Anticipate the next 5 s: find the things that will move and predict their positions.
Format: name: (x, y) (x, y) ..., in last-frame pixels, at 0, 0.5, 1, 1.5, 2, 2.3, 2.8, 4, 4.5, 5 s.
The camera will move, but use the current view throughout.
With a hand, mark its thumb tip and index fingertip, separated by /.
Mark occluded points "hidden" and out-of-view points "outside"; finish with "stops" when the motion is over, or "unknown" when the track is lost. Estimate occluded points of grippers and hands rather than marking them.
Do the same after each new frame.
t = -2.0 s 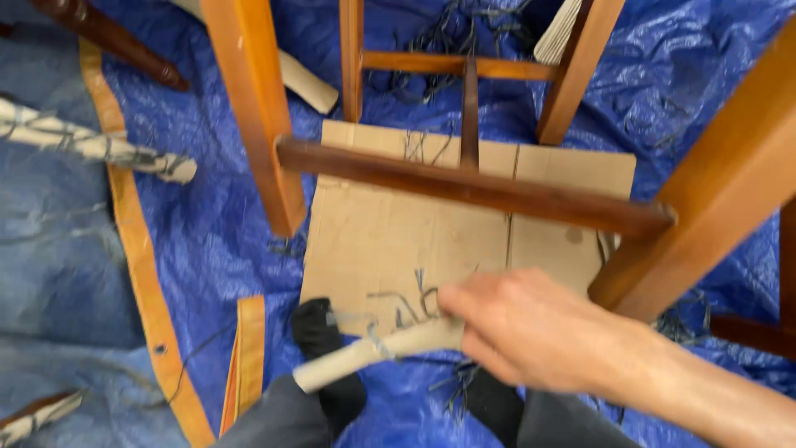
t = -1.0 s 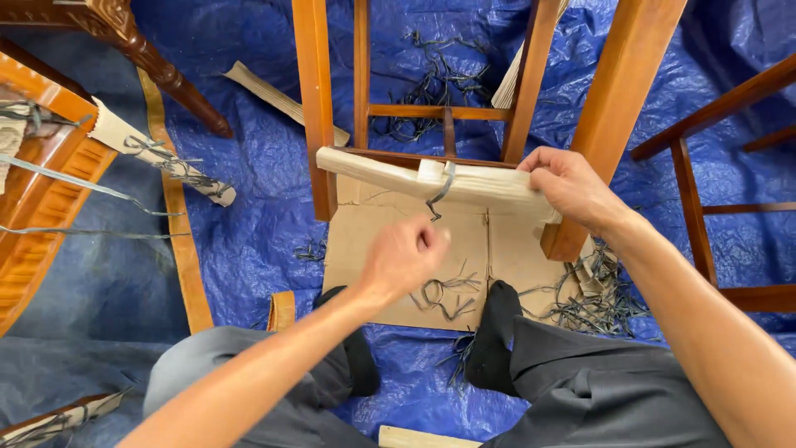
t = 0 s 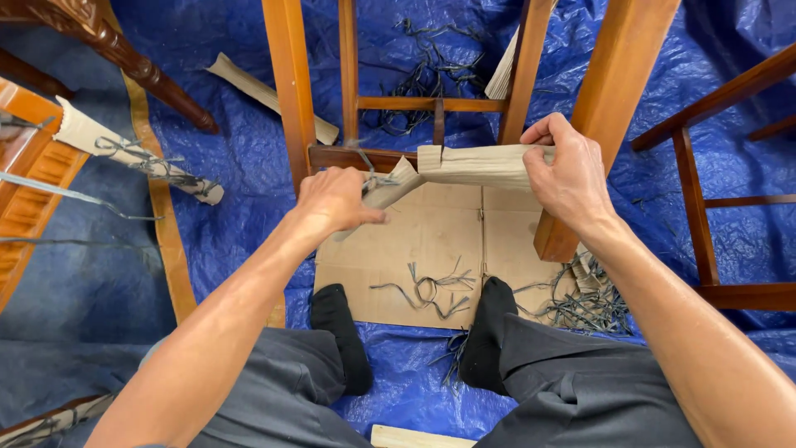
gray plastic string: (371, 178) (371, 153) (381, 137) (339, 99) (296, 112) (303, 96) (324, 81) (326, 107) (312, 116) (359, 142)
left hand: (387, 215)/(362, 188) (372, 161)/(364, 140) (392, 141)/(383, 132) (355, 94)/(338, 89) (316, 99)/(299, 117) (313, 96)/(296, 118) (335, 87)/(315, 113) (337, 111)/(321, 130) (324, 121)/(307, 137) (375, 135)/(367, 145)
right hand: (535, 149)/(532, 142) (518, 155)/(520, 143) (494, 160)/(500, 154) (506, 163)/(523, 127) (560, 130)/(615, 121) (569, 124)/(623, 117) (612, 112)/(655, 108) (601, 114)/(647, 110) (579, 117)/(630, 111) (518, 147)/(525, 119)

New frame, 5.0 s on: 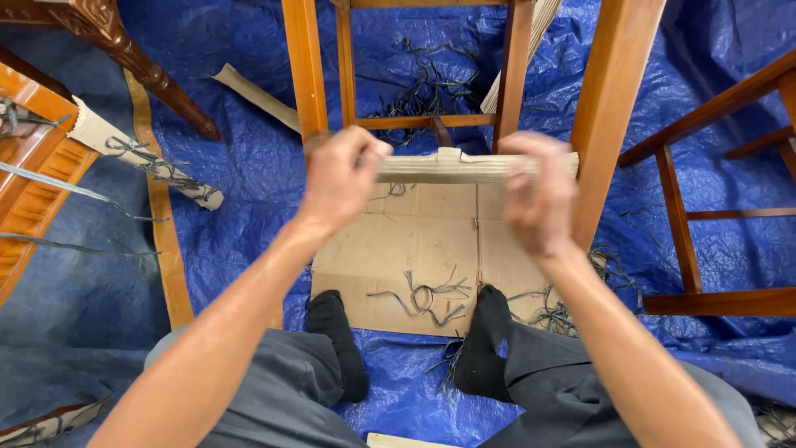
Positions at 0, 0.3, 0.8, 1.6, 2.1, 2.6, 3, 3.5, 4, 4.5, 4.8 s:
gray plastic string: (371, 149) (444, 182) (460, 235) (432, 204) (428, 169) (420, 172) (417, 151) (417, 166) (426, 168) stops
left hand: (387, 143)/(377, 152) (451, 163)/(436, 170) (427, 163)/(427, 140) (430, 163)/(425, 150) (437, 148)/(431, 148) (431, 151)/(431, 148) (428, 153)/(424, 150) (424, 169)/(422, 160) (419, 168)/(422, 163) (425, 168)/(430, 158) (425, 148)/(414, 150)
right hand: (521, 159)/(528, 133) (451, 189)/(448, 174) (470, 245)/(461, 243) (441, 183)/(435, 186) (431, 180)/(426, 185) (416, 191)/(402, 199) (428, 177)/(421, 196) (436, 139)/(436, 160) (444, 114)/(435, 123) (446, 112)/(441, 110) (435, 181)/(436, 188)

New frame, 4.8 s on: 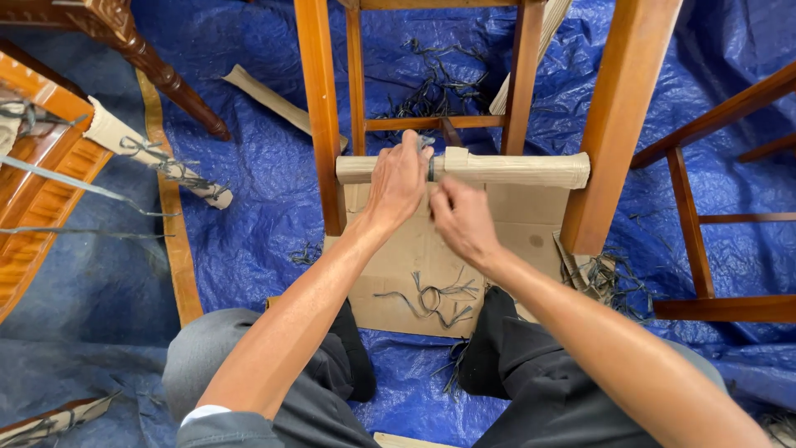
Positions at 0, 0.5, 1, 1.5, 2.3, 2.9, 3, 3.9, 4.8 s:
left hand: (428, 150)/(417, 152) (428, 145)/(420, 148) (429, 143)/(420, 150) (421, 131)/(420, 132) (431, 186)/(430, 195) (424, 184)/(418, 191) (424, 183)/(419, 188) (430, 202)/(430, 205) (419, 164)/(410, 160)
right hand: (439, 183)/(440, 190) (424, 181)/(415, 180) (425, 181)/(412, 187) (432, 193)/(423, 194) (439, 209)/(435, 206) (421, 178)/(416, 163) (422, 174)/(415, 160) (429, 141)/(437, 152) (418, 139)/(430, 138)

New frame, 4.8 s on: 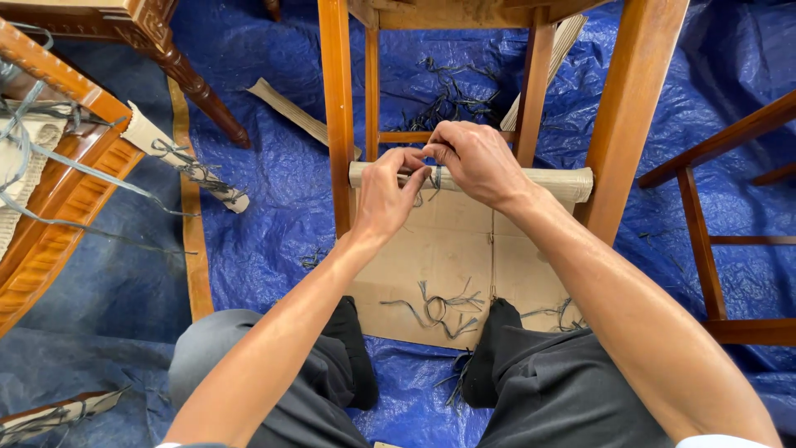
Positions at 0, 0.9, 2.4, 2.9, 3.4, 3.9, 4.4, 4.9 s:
left hand: (428, 170)/(419, 166) (436, 161)/(420, 159) (425, 194)/(421, 197) (421, 201)/(417, 205) (441, 194)/(434, 204) (442, 173)/(439, 169) (435, 172)/(433, 168) (437, 173)/(432, 169)
right hand: (427, 147)/(440, 146) (434, 164)/(436, 164) (455, 151)/(454, 150) (456, 153)/(464, 146) (446, 192)/(442, 183) (445, 189)/(446, 180) (448, 166)/(452, 167) (446, 162)/(457, 166)

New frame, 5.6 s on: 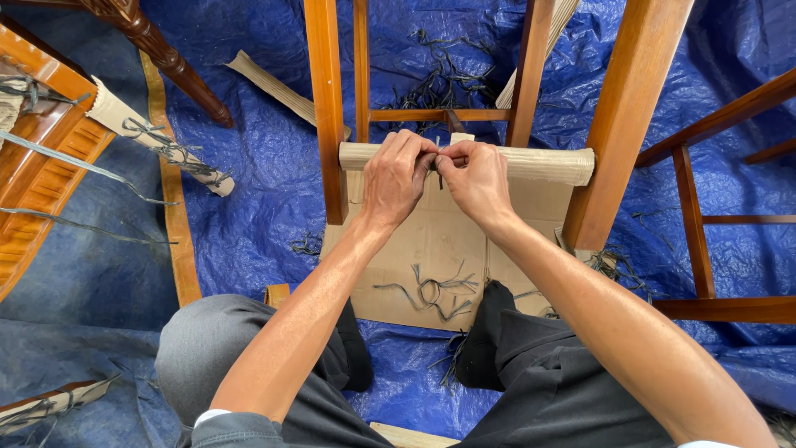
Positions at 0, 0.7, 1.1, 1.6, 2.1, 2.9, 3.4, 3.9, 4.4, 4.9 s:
left hand: (434, 154)/(430, 150) (434, 154)/(431, 147) (435, 154)/(430, 150) (431, 152)/(427, 151) (432, 161)/(432, 149) (431, 164)/(429, 152) (428, 159)/(424, 155) (422, 167)/(418, 164) (415, 172)/(414, 156) (432, 320)/(428, 307)
right hand: (441, 156)/(442, 158) (444, 157)/(442, 156) (445, 155)/(453, 151) (438, 157)/(436, 159) (443, 154)/(437, 159) (440, 158)/(437, 162) (448, 154)/(452, 163) (457, 144)/(465, 155) (477, 137)/(497, 131) (513, 144)/(524, 143)

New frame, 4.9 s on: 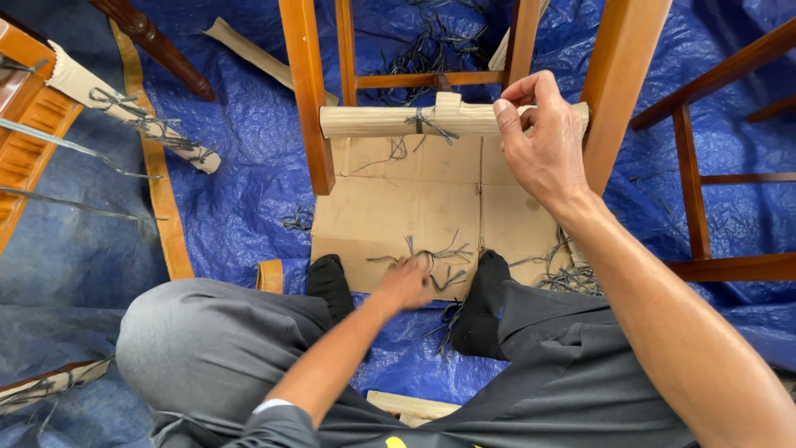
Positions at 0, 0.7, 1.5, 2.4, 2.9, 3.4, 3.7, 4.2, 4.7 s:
gray plastic string: (408, 263) (473, 226) (381, 182) (393, 114) (377, 123) (393, 96) (392, 123) (391, 128) (388, 120)
left hand: (426, 294)/(423, 282) (449, 236)/(453, 228) (389, 142)/(394, 120) (405, 93)/(407, 86) (396, 111)/(395, 104) (406, 113)/(397, 114) (396, 97)/(388, 107) (394, 100)/(383, 109) (395, 136)/(391, 145)
right hand: (498, 101)/(511, 100) (445, 135)/(445, 140) (404, 143)/(398, 151) (398, 161)/(388, 167) (403, 119)/(395, 134) (432, 49)/(425, 55) (402, 152)/(406, 140) (393, 156)/(388, 166) (396, 164)/(401, 164)

